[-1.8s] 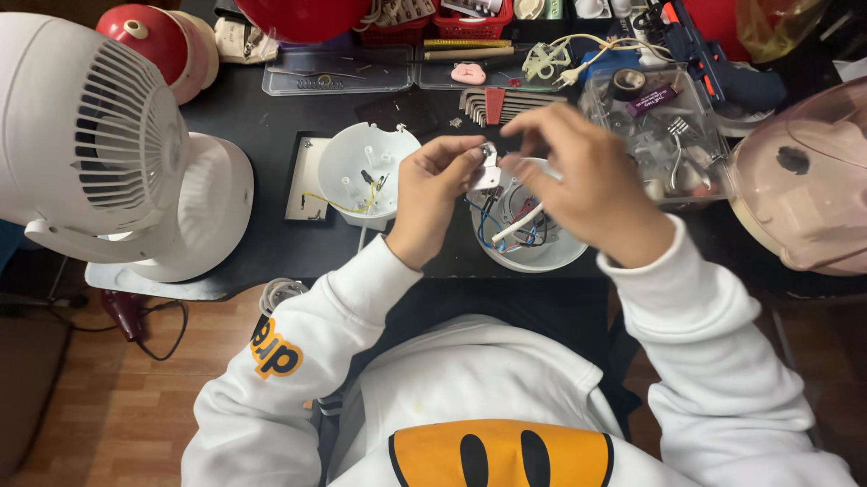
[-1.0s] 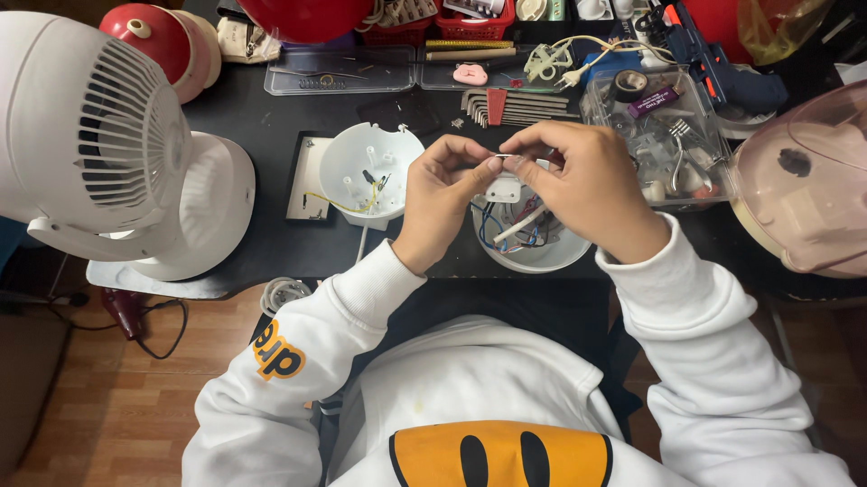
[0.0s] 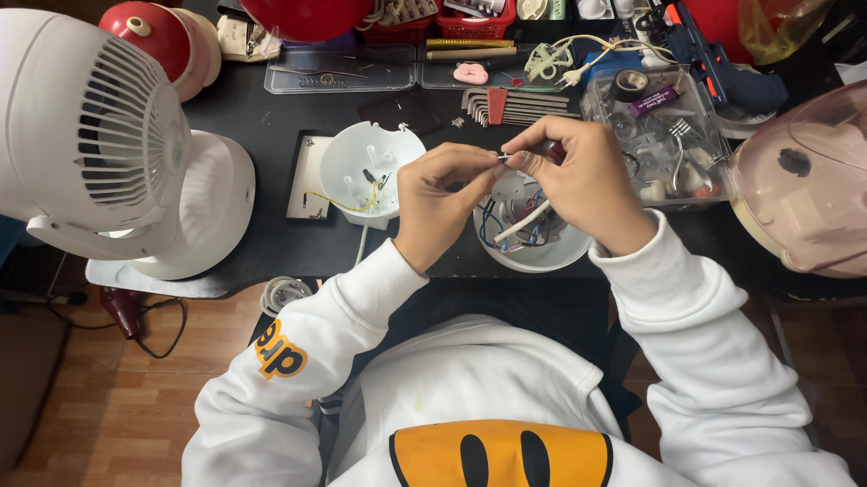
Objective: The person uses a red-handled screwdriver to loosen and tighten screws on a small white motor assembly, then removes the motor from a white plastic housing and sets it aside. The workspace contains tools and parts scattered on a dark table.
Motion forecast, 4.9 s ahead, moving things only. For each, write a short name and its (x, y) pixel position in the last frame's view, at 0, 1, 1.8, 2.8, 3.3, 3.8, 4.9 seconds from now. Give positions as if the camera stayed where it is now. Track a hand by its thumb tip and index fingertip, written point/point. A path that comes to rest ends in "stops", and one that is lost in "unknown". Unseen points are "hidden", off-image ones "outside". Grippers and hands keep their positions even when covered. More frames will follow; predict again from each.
small white plastic bracket: (512, 180) (507, 183) (491, 186) (546, 154) (537, 165) (530, 169) (530, 169)
left hand: (503, 168)/(496, 156) (505, 174)/(501, 158) (499, 176)/(492, 171) (294, 139)/(297, 133) (311, 148)/(318, 130) (329, 151)/(333, 133) (311, 128)/(314, 119)
right hand: (503, 150)/(507, 149) (504, 146)/(505, 157) (506, 161)/(503, 167) (546, 116)/(556, 126) (542, 125)/(542, 133) (529, 131)/(531, 138) (532, 132)/(534, 140)

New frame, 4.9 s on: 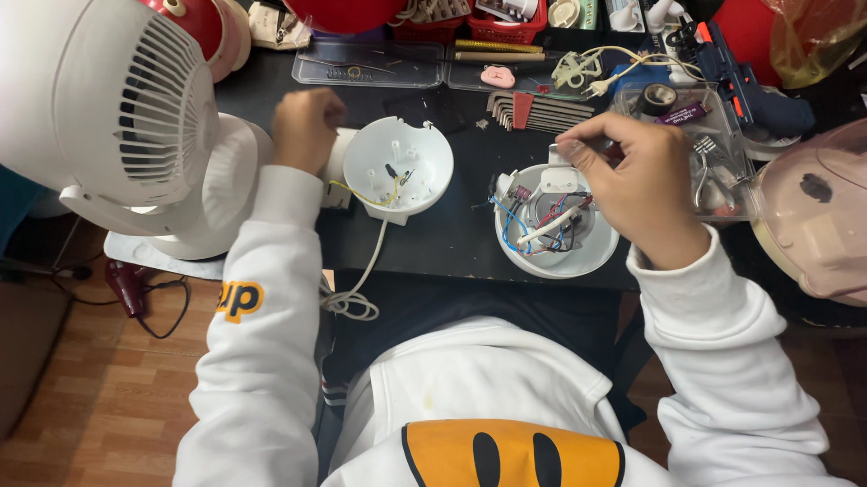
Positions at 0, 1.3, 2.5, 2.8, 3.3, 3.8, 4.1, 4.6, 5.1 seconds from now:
small white plastic bracket: (559, 173) (325, 106) hidden hidden hidden hidden (337, 143) stops
left hand: (335, 118)/(339, 109) (315, 90)/(326, 84) (315, 137)/(317, 139) (314, 136)/(310, 139) (317, 138)/(314, 136) (371, 99)/(343, 112) (501, 195)/(510, 177) (497, 201)/(505, 179) (497, 209)/(516, 170)
right hand: (565, 137)/(566, 144) (556, 157)/(567, 158) (551, 150)/(551, 150) (551, 150)/(550, 150) (551, 154)/(548, 153) (525, 176)/(529, 164) (525, 199)/(527, 179) (539, 198)/(526, 186) (536, 196)/(524, 181)

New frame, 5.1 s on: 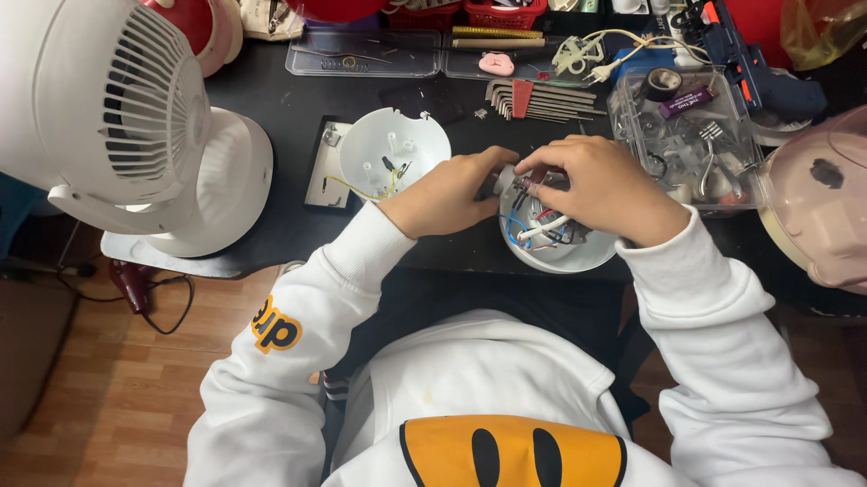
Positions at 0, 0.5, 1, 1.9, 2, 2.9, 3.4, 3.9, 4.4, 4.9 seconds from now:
motor assembly with colored wires: (549, 222) (549, 222) (546, 223) (550, 221) (551, 219) (553, 209) (555, 206) stops
left hand: (496, 202)/(516, 161) (504, 195)/(518, 173) (504, 170)/(508, 174) (496, 204)/(527, 150) (516, 208)/(527, 154) (544, 245)/(530, 206) (518, 221)/(513, 187) (534, 190)/(526, 168) (538, 191)/(525, 168) (538, 197)/(525, 171)
right hand: (536, 188)/(524, 172) (535, 191)/(520, 174) (529, 195)/(521, 183) (530, 189)/(518, 172) (556, 168)/(545, 155) (579, 178)/(564, 178) (587, 134)/(583, 135) (617, 162)/(611, 133) (577, 221)/(572, 194) (583, 207)/(588, 200)

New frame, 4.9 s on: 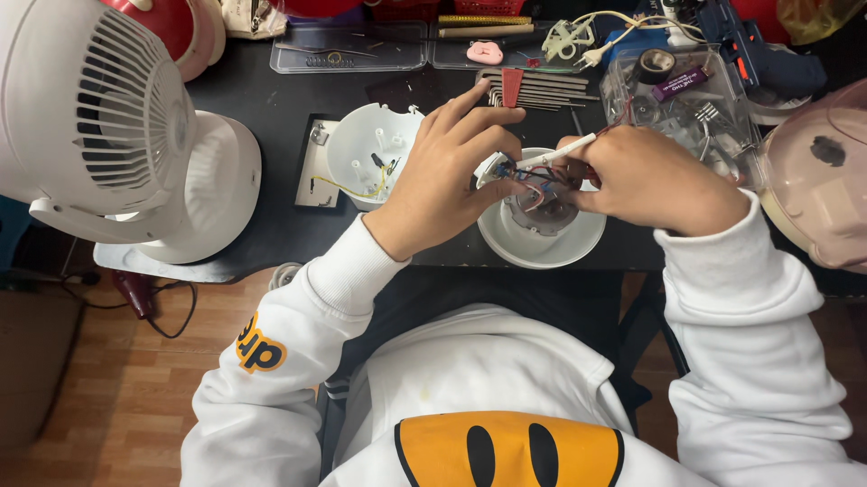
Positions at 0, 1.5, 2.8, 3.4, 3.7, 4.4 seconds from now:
motor assembly with colored wires: (545, 191) (557, 133) (544, 138) (559, 142) stops
left hand: (527, 188)/(513, 162) (503, 165)/(491, 130) (462, 220)/(454, 183) (455, 215)/(461, 175) (451, 206)/(467, 171) (469, 213)/(481, 172)
right hand: (576, 196)/(580, 188) (597, 118)/(582, 119) (571, 159)/(561, 145) (500, 223)/(502, 200) (512, 192)/(507, 145) (517, 191)/(520, 181)

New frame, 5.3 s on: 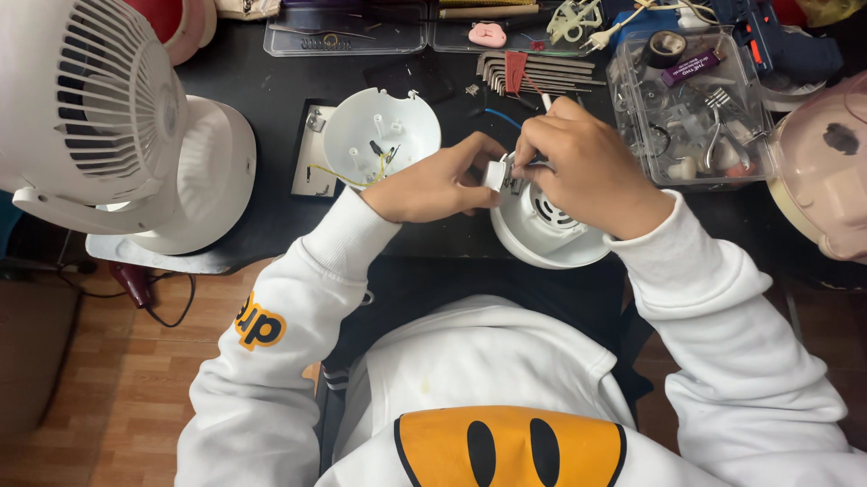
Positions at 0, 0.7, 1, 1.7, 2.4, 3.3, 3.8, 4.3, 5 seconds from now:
round white vented plastic housing: (553, 212) (550, 219) (548, 220) (549, 220) (544, 221) (548, 220) (546, 222) (546, 223) (531, 221)
left hand: (501, 201)/(502, 161) (502, 214)/(511, 167) (502, 216)/(507, 163) (500, 207)/(498, 162) (492, 193)/(503, 179) (500, 220)/(505, 169) (506, 220)/(513, 167) (493, 196)/(513, 152) (481, 181)/(486, 150)
right hand: (519, 170)/(531, 166) (517, 161)/(531, 157) (515, 200)/(525, 185) (512, 186)/(529, 187) (504, 192)/(513, 186) (507, 189)/(504, 182) (509, 191)/(512, 183) (519, 188)/(517, 175) (527, 152)/(515, 141)

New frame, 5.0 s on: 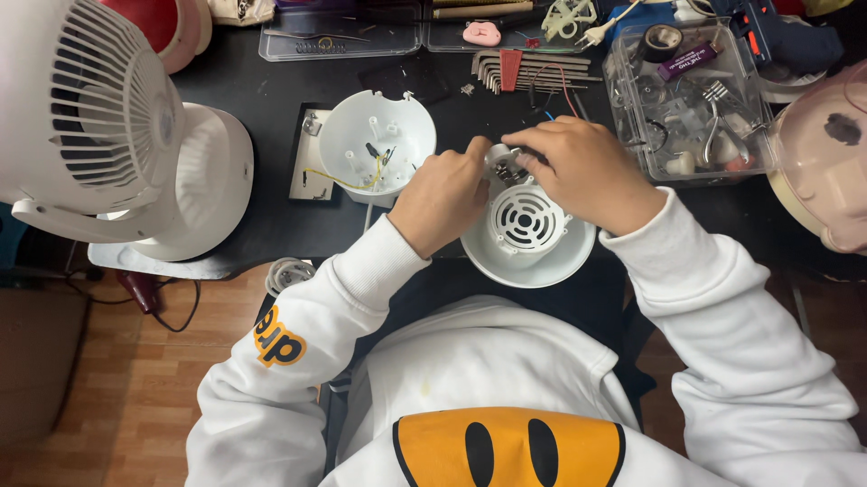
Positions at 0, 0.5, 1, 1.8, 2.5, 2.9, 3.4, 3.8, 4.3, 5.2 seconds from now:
left hand: (477, 182)/(481, 151) (479, 180)/(487, 152) (481, 184)/(494, 150) (494, 176)/(508, 143) (493, 171)/(510, 140) (495, 167)/(502, 141) (493, 167)/(500, 141) (492, 164)/(503, 136) stops
right hand: (522, 152)/(510, 141) (525, 160)/(509, 145) (527, 166)/(508, 143) (531, 165)/(518, 137) (537, 155)/(527, 136) (539, 157)/(527, 136) (535, 163)/(527, 137) (550, 168)/(534, 128) (544, 165)/(531, 128) (551, 155)/(520, 106)

